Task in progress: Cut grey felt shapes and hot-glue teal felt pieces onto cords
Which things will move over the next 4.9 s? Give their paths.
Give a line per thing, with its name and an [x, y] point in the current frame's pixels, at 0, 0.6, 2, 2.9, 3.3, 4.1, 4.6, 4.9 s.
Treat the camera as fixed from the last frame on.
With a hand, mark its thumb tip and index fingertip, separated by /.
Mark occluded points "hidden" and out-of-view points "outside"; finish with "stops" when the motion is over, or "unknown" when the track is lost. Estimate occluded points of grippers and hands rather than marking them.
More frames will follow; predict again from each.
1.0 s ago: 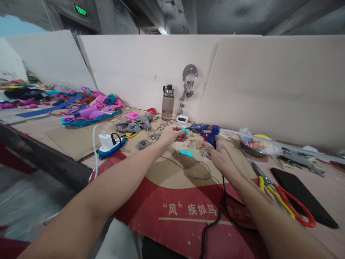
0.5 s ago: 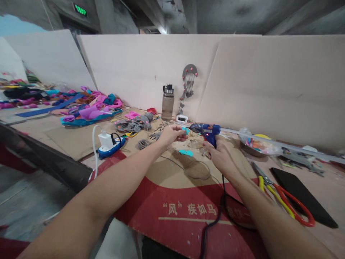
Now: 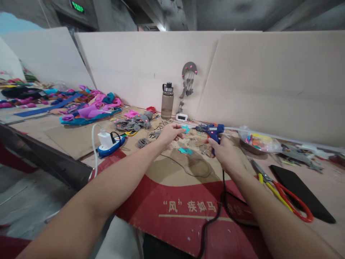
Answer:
blue hot glue gun: [212, 130] [204, 147] [204, 147] hidden hidden hidden hidden hidden
small teal felt piece: [185, 129] [186, 131] [197, 142] stops
thin grey cord: [186, 170] [186, 170] [192, 174] [190, 174] [190, 174] [189, 174] [188, 173] [186, 170]
left hand: [187, 130]/[182, 130] [186, 132]/[183, 131] [199, 144]/[197, 144] [201, 144]/[197, 144] [201, 142]/[196, 143] [196, 143]/[195, 145] stops
right hand: [208, 138]/[210, 137] [193, 157]/[190, 156] [203, 141]/[203, 143] stops

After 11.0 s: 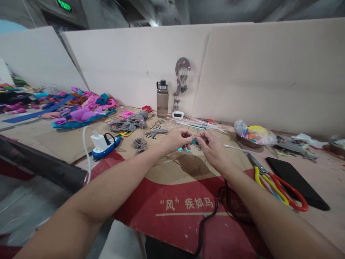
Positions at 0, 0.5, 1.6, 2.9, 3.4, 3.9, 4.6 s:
left hand: [196, 139]/[193, 141] [195, 140]/[196, 143] [192, 140]/[192, 140] [193, 139]/[192, 139] [191, 138]/[192, 139] [195, 138]/[194, 138] [199, 137]/[194, 131]

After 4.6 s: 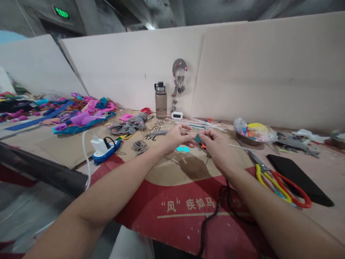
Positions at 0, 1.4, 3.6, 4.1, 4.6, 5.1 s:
blue hot glue gun: [203, 146] hidden [205, 123] [203, 125] stops
small teal felt piece: [198, 139] [195, 137] [180, 122] stops
thin grey cord: [174, 160] [173, 161] [168, 142] stops
left hand: [198, 137]/[192, 132] [197, 136]/[195, 137] [179, 119]/[177, 121] stops
right hand: [200, 134]/[200, 138] [198, 138]/[198, 140] [200, 133]/[200, 129] unknown

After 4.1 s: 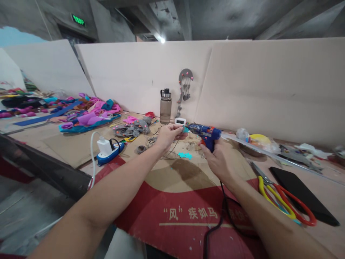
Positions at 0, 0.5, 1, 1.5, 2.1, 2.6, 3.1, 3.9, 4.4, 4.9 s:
blue hot glue gun: [208, 133] [206, 134] [207, 134] [205, 135] [206, 135] [210, 133] [208, 151] hidden hidden hidden
small teal felt piece: [185, 130] [186, 131] [186, 131] [185, 131] [186, 131] [183, 128] [190, 134] [198, 143] stops
thin grey cord: [174, 147] [174, 148] [174, 148] [174, 148] [174, 148] [172, 148] [179, 149] [178, 168] [179, 164] [178, 164]
left hand: [186, 128]/[184, 128] [186, 128]/[184, 129] [185, 128]/[183, 129] [186, 128]/[184, 129] [186, 127]/[183, 129] [182, 127]/[181, 128] [186, 133]/[187, 133] [197, 142]/[198, 139] [199, 142]/[199, 142] [198, 143]/[196, 143]

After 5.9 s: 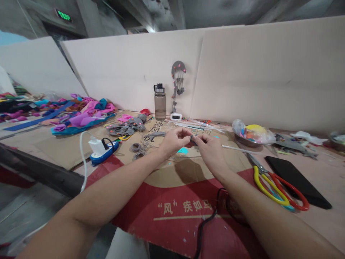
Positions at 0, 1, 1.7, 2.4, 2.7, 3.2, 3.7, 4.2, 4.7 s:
left hand: [192, 139]/[191, 136] [187, 138]/[187, 139] [189, 138]/[189, 138] [191, 138]/[189, 139] [186, 133]/[189, 138] [185, 128]/[182, 139] [182, 133]/[177, 137] [179, 132]/[180, 134] [189, 138]/[187, 137]
right hand: [193, 136]/[192, 144] [193, 138]/[191, 144] [194, 138]/[194, 146] [193, 137]/[193, 142] [192, 137]/[195, 142] [192, 137]/[196, 142] [193, 137]/[197, 143] stops

